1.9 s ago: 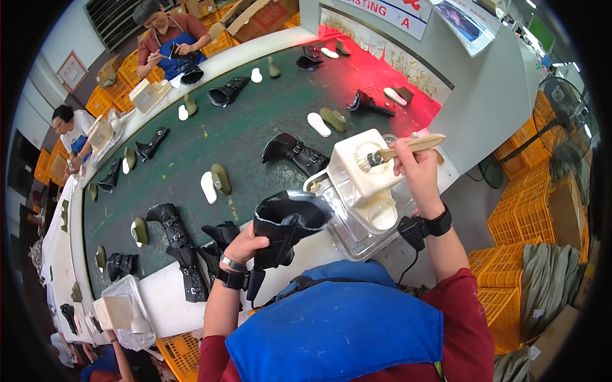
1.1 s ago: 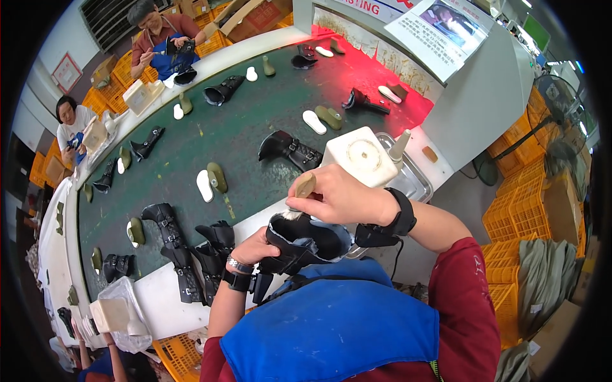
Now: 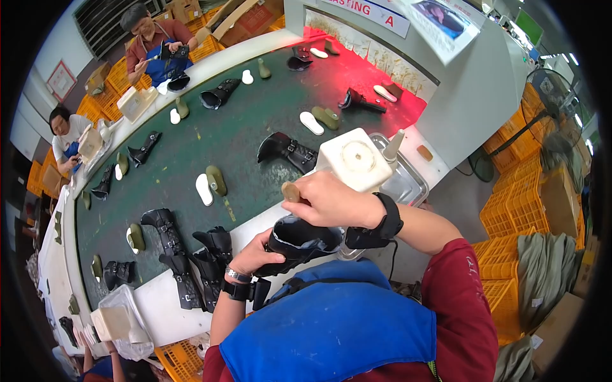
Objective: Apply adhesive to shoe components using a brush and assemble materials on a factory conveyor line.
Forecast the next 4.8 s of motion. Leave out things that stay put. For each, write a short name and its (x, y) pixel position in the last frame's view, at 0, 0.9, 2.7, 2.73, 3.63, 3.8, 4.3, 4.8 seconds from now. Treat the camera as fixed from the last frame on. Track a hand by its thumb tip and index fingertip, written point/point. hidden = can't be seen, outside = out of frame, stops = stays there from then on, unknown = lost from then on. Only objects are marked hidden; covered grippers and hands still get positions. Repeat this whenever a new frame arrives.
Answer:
wooden-handled glue brush: (291, 195) (336, 176) (283, 214) (280, 215) (256, 242) (257, 240) (249, 239) (245, 244)
black buckled boot upper: (298, 244) (269, 233) (174, 309) (176, 310) (153, 311) (150, 308) (152, 317) (150, 312)
left hand: (285, 261)/(291, 230) (260, 261)/(262, 223) (184, 312)/(184, 301) (186, 311)/(183, 303) (176, 310)/(156, 316) stops
right hand: (290, 207)/(300, 202) (328, 176)/(325, 180) (278, 209)/(277, 213) (274, 210)/(274, 214) (254, 241)/(250, 242) (251, 240)/(252, 241) (239, 240)/(251, 240) (238, 243)/(240, 243)

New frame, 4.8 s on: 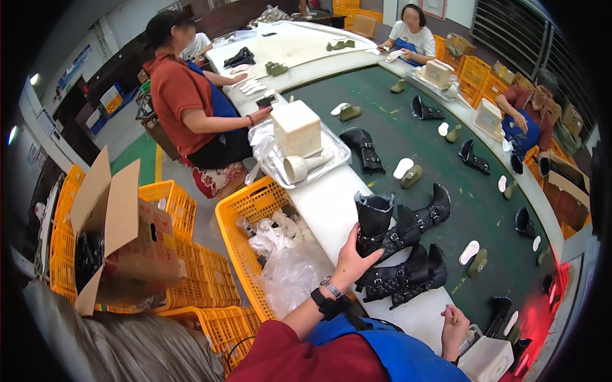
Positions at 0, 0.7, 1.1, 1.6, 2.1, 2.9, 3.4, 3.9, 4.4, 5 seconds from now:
wooden-handled glue brush: (449, 315) (449, 318) (447, 316) (440, 314) (446, 310) (452, 307) (450, 306) (448, 308) (450, 332) (465, 364)
black buckled boot upper: (372, 223) (367, 224) (375, 223) (356, 228) (352, 202) (347, 209) stops
black buckled boot upper: (398, 277) (398, 277) (398, 277) (398, 277) (398, 277) (398, 277) (398, 277) (398, 277) (406, 266) (454, 348)
left hand: (381, 251)/(358, 222) (376, 252)/(352, 223) (382, 253)/(360, 223) (367, 254)/(343, 230) (349, 225)/(346, 196) (388, 221)/(395, 205) (413, 243)/(428, 240) (390, 296)/(404, 260) (400, 283)/(405, 252) (440, 353)/(471, 338)
right hand: (450, 309)/(448, 309) (446, 311)/(446, 321) (446, 312)/(445, 312) (438, 310)/(439, 315) (445, 303)/(445, 310) (445, 302)/(445, 303) (446, 301)/(445, 301) (444, 304)/(446, 301) (448, 328)/(451, 324) (466, 354)/(456, 359)

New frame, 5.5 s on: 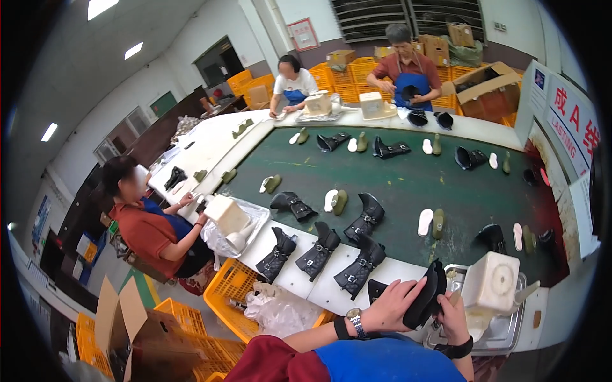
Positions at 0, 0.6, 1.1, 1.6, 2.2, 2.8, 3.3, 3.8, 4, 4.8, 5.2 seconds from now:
wooden-handled glue brush: (451, 301) (487, 337) (479, 340) (487, 352) (475, 311) (472, 301) (479, 296) (468, 286) (465, 289) (458, 286) (455, 291)
black buckled boot upper: (419, 296) (415, 261) (404, 263) (412, 285) (416, 306) (424, 301) (422, 299) (418, 302) (421, 290) (419, 281) (418, 279)
left hand: (411, 325)/(423, 277) (402, 287)/(416, 258) (386, 278)/(407, 262) (385, 287)/(411, 292) (383, 303)/(420, 304) (387, 319)/(434, 281) (391, 317)/(432, 275) (387, 318)/(429, 281) (399, 305)/(428, 270) (401, 298)/(422, 264) (401, 294)/(420, 260)
right hand: (440, 296)/(440, 304) (498, 323)/(483, 330) (477, 336)/(475, 341) (489, 345)/(483, 350) (466, 309)/(469, 303) (466, 298)/(467, 297) (472, 292)/(470, 296) (460, 283)/(463, 283) (458, 286)/(459, 287) (454, 281)/(456, 281) (448, 287)/(447, 289)

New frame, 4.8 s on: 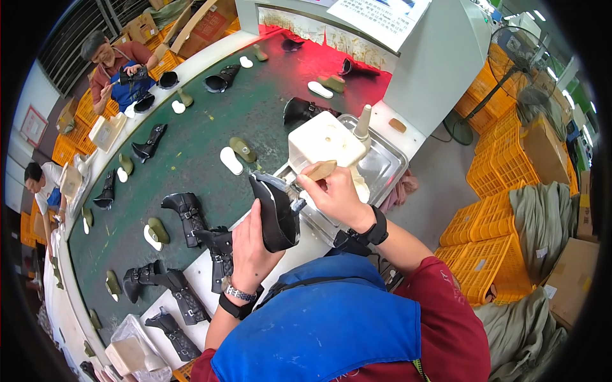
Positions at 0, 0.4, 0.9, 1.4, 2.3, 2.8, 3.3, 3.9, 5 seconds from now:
wooden-handled glue brush: (311, 177) (313, 183) (324, 171) (356, 189) (304, 193) (276, 218) (275, 201) (277, 193) (281, 222)
black buckled boot upper: (275, 214) (272, 214) (265, 216) (238, 240) (254, 234) (244, 235) (254, 236) (246, 238) (235, 253)
left hand: (282, 240)/(258, 202) (277, 238)/(253, 201) (280, 242)/(242, 203) (251, 259)/(242, 236) (271, 253)/(260, 240) (261, 251)/(252, 234) (259, 253)/(257, 244) (262, 257)/(255, 247) (225, 247)/(217, 238)
right hand: (302, 178)/(303, 176) (303, 188)/(304, 189) (319, 169)/(317, 170) (352, 190)/(360, 195) (295, 194)/(293, 193) (275, 225)/(277, 220) (264, 205)/(267, 205) (267, 195)/(270, 195) (273, 222)/(274, 231)

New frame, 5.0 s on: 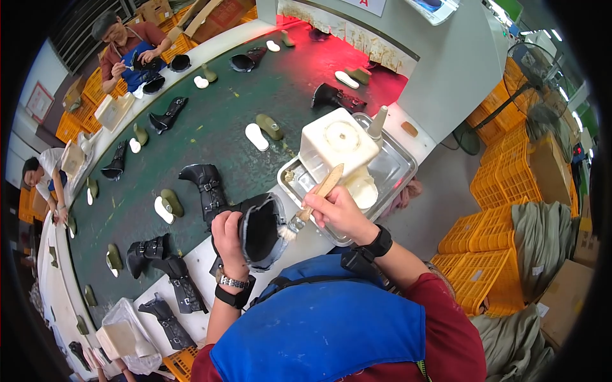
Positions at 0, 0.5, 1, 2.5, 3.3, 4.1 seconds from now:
wooden-handled glue brush: (314, 201) (309, 207) (330, 189) (307, 195) (315, 196) (285, 192)
black buckled boot upper: (258, 231) (255, 233) (200, 235) (172, 313) (162, 313) (162, 313)
black buckled boot upper: (182, 283) (182, 283) (182, 283) (182, 283) (192, 278) (241, 231)
left hand: (245, 225)/(239, 214) (253, 224)/(243, 212) (242, 236)/(219, 216) (182, 308)/(177, 302) (182, 257)/(183, 262) (240, 205)/(237, 193)
right hand: (306, 199)/(304, 209) (300, 210)/(300, 209) (323, 186)/(320, 188) (298, 194)/(298, 197) (305, 196)/(303, 198) (273, 209)/(281, 198)

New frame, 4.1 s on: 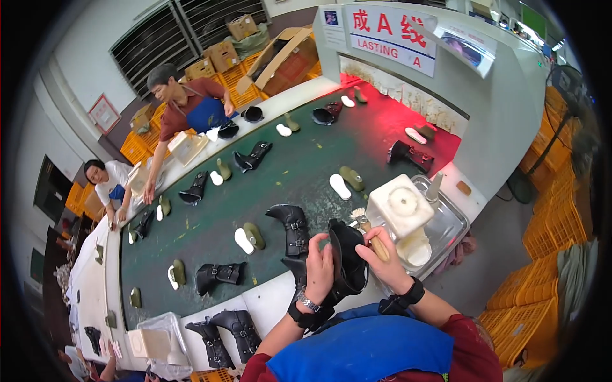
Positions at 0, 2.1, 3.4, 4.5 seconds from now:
wooden-handled glue brush: (371, 236) (446, 242) (379, 241) (366, 250)
black buckled boot upper: (345, 260) (374, 277) (352, 284) (329, 282)
left hand: (328, 246)/(327, 235) (321, 311)/(337, 282) (342, 306)/(338, 267) (327, 298)/(326, 270)
right hand: (360, 249)/(368, 241) (445, 237)/(438, 246) (370, 245)/(374, 245) (358, 253)/(363, 252)

